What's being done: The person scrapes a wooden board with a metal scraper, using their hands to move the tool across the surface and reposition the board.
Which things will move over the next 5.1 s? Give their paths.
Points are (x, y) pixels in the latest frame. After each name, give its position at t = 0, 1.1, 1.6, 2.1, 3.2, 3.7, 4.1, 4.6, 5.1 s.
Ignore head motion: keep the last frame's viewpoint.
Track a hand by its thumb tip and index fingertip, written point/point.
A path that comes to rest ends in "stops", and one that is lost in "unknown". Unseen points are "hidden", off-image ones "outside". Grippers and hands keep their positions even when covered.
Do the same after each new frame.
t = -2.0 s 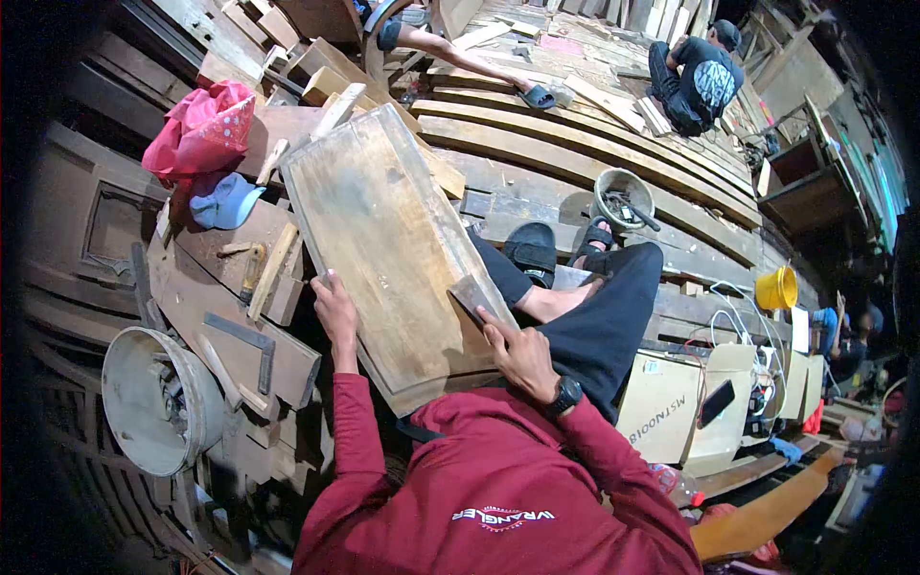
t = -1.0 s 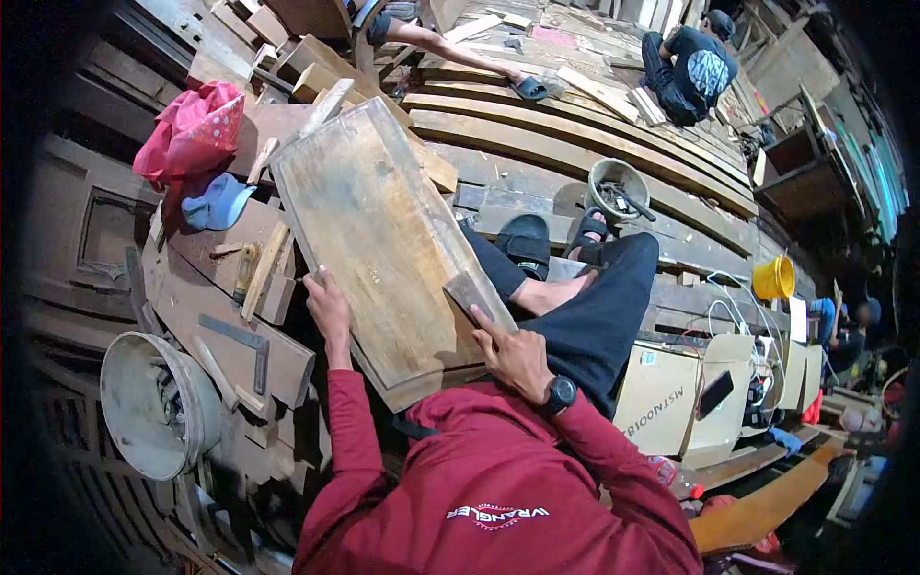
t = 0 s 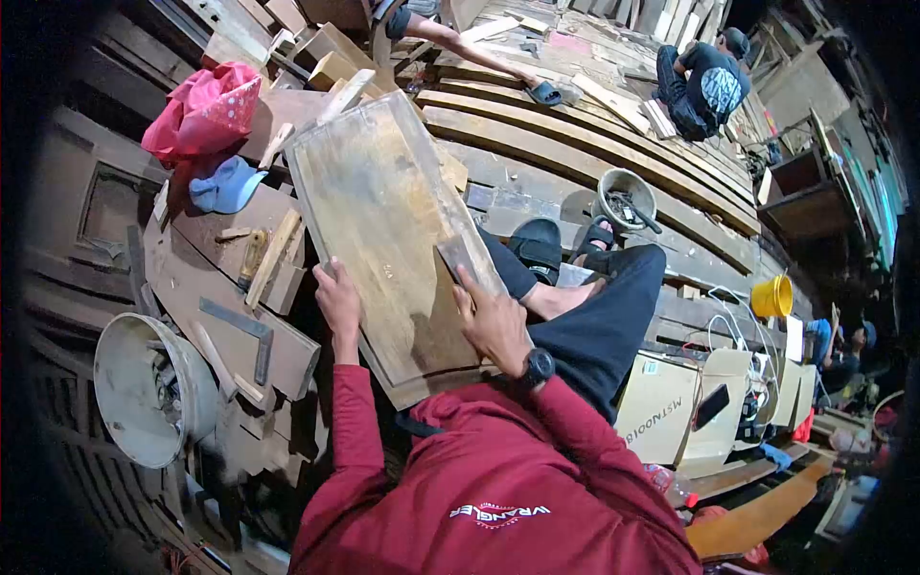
rectangular wooden board: (391, 241) (385, 255) (385, 255) (385, 255) (396, 267) (399, 279) (401, 269) (407, 249) (405, 249)
metal scraper: (459, 263) (469, 294) (443, 287) (436, 280) (510, 302) (511, 320) (497, 320) (457, 331) (437, 329)
left hand: (335, 259)/(328, 266) (441, 554)/(492, 513) outside outside (377, 340)/(373, 329) (375, 360)/(375, 350) (358, 247)/(331, 226) (358, 219)/(338, 205) (357, 221)/(339, 207)
right hand: (459, 293)/(462, 270) (476, 326)/(478, 299) (448, 317)/(449, 291) (443, 311)/(443, 285) (528, 334)/(526, 323) (536, 351)/(532, 336) (525, 351)/(523, 329) (468, 383)/(457, 357) (438, 374)/(445, 367)

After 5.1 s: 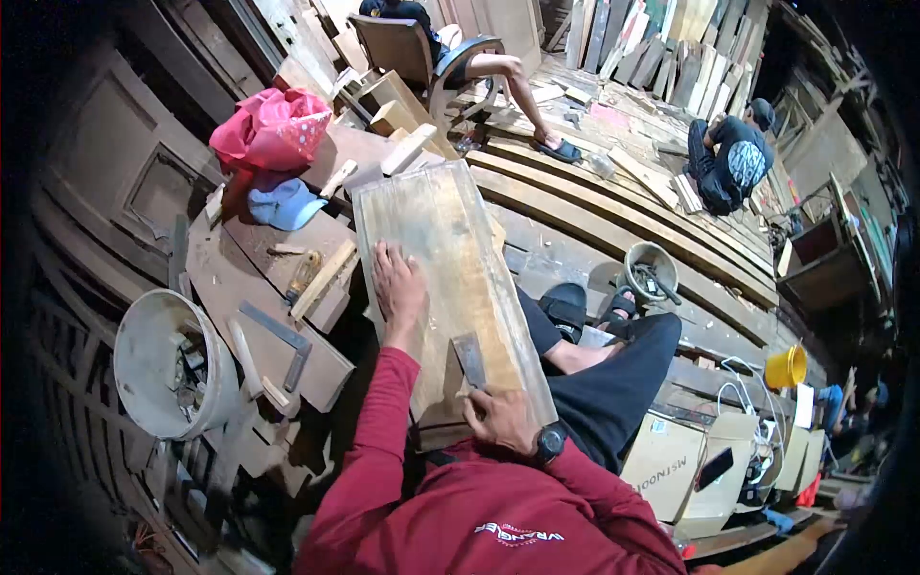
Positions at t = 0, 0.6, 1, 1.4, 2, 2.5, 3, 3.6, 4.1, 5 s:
metal scraper: (471, 364) (454, 304) (454, 300) (459, 314) (459, 311) (450, 324) (443, 330) (448, 320) stops
left hand: (411, 261)/(395, 245) (457, 363)/(477, 341) (481, 360)/(482, 347) (490, 361)/(488, 352) (480, 370)/(486, 362) (492, 352)/(496, 348) (497, 359)/(499, 356) (478, 350)/(486, 353) (478, 349)/(483, 351) (474, 340)/(481, 341)
right hand: (467, 404)/(474, 399) (506, 358)/(512, 333) (513, 356)/(527, 332) (514, 356)/(528, 332) (513, 355)/(527, 331) (511, 352)/(524, 327) (497, 311)/(499, 290) (478, 321)/(481, 290) stops

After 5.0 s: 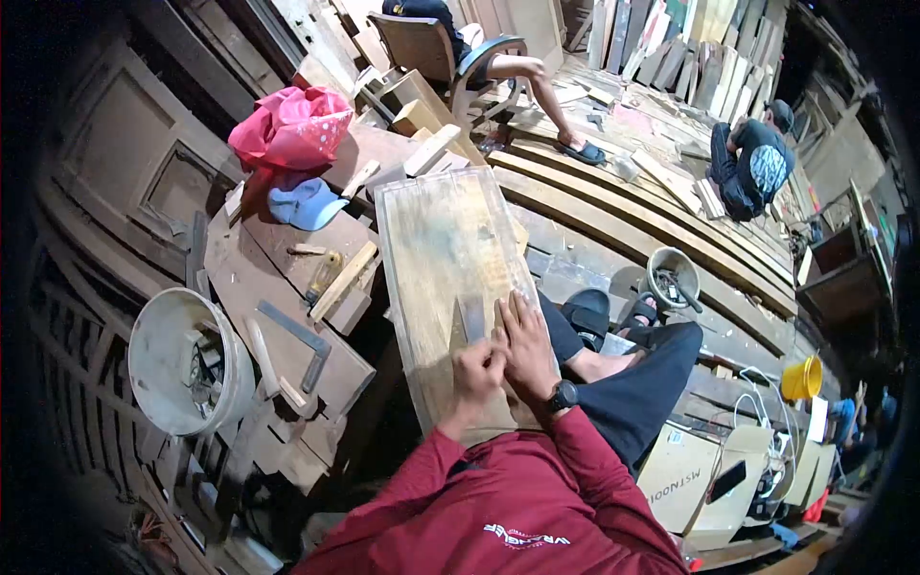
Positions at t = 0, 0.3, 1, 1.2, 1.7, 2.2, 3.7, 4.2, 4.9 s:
rectangular wooden board: (457, 298) (457, 296) (457, 291) (456, 294) (452, 296) (455, 301) (461, 308) (482, 301) (462, 295)
metal scraper: (473, 321) (472, 315) (461, 317) (456, 308) (463, 305) (458, 288) (451, 285) (466, 288) (472, 326)
left hand: (497, 348)/(503, 350) (502, 345)/(508, 347) (486, 347)/(493, 348) (489, 341)/(494, 340) (502, 327)/(504, 327) (480, 310)/(487, 310) (474, 300)/(484, 300) (480, 310)/(492, 309) (493, 354)/(500, 355)
right hand: (502, 331)/(507, 300) (503, 333)/(507, 302) (485, 281)/(493, 253) (488, 288)/(495, 260) (488, 287)/(490, 260) (486, 287)/(492, 259) (490, 285)/(492, 260) (500, 289)/(505, 263) (526, 279)/(523, 270)

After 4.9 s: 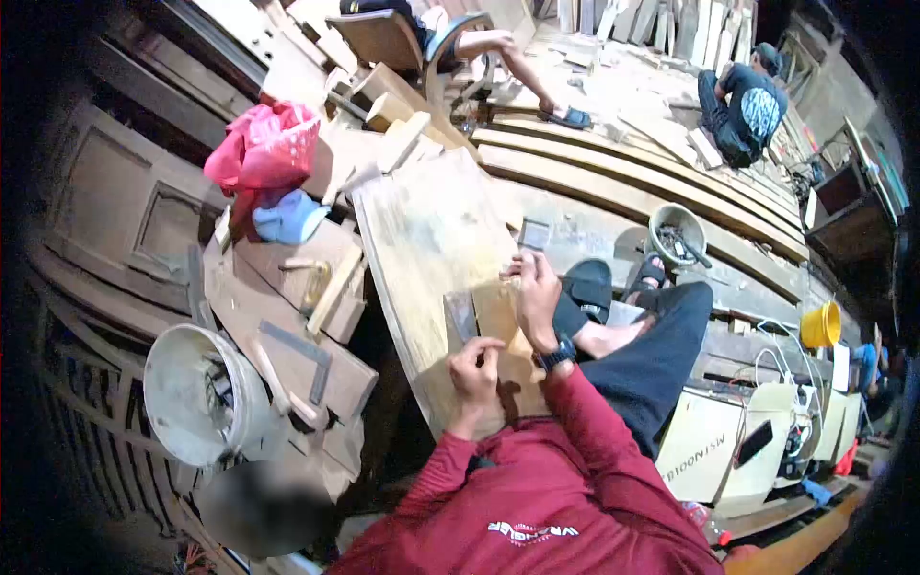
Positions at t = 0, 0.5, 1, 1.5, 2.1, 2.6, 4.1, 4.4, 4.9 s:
rectangular wooden board: (448, 287) (447, 295) (445, 294) (438, 296) (444, 286) (447, 297) (458, 296) (465, 255) (504, 242)
metal scraper: (463, 318) (458, 312) (449, 296) (434, 292) (444, 293) (416, 208) (452, 260) (452, 274) (467, 254)
left hand: (488, 344)/(496, 344) (486, 339)/(495, 338) (480, 316)/(488, 313) (471, 311)/(479, 309) (481, 307)/(489, 307) (444, 200)/(457, 206) (469, 272)/(481, 270) (480, 306)/(485, 302) (487, 280)/(488, 282)
right hand: (513, 261)/(509, 252) (598, 324)/(580, 307) (549, 325)/(537, 299) (518, 351)/(503, 337) (498, 285)/(495, 259) (502, 286)/(496, 261) (505, 287)/(502, 265) (508, 286)/(506, 258) (523, 259)/(540, 234)

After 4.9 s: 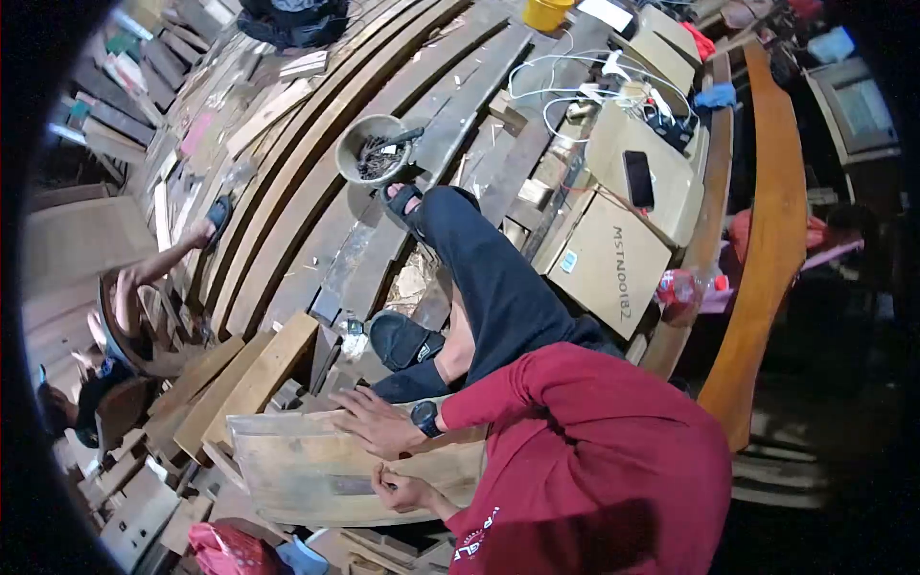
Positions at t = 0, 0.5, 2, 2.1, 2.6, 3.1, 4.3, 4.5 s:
rectangular wooden board: (345, 463) (370, 476) (384, 494) (384, 494) (383, 481) (388, 494) (390, 502) (394, 501)
metal scraper: (352, 486) (366, 495) (387, 512) (388, 514) (393, 515) (393, 507) (373, 507) (397, 510)
left hand: (377, 473)/(378, 466) (390, 485)/(387, 476) (407, 496)/(405, 488) (406, 497)/(405, 488) (413, 499)/(409, 490) (415, 488)/(414, 479) (391, 488)/(387, 479) (420, 494)/(418, 485)
right hand: (361, 441)/(338, 420) (374, 446)/(352, 424) (444, 473)/(420, 473) (444, 472)/(420, 472) (407, 378)/(395, 365) (411, 394)/(396, 383) (424, 466)/(396, 461) (423, 467)/(395, 462)

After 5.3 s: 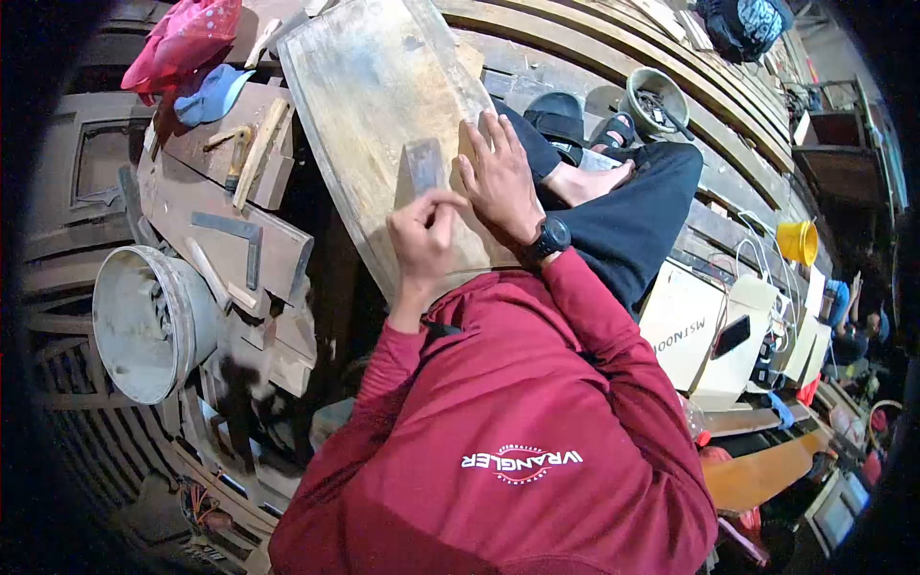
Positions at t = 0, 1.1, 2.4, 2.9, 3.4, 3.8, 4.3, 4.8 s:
metal scraper: (424, 168) (412, 167) (379, 115) (380, 116) (389, 141) (425, 193) (416, 183) (398, 151)
left hand: (445, 198)/(461, 200) (454, 196)/(464, 198) (410, 130)/(423, 131) (412, 138)/(423, 138) (428, 160)/(435, 158) (464, 227)/(473, 228) (459, 213)/(469, 214) (437, 173)/(448, 176)

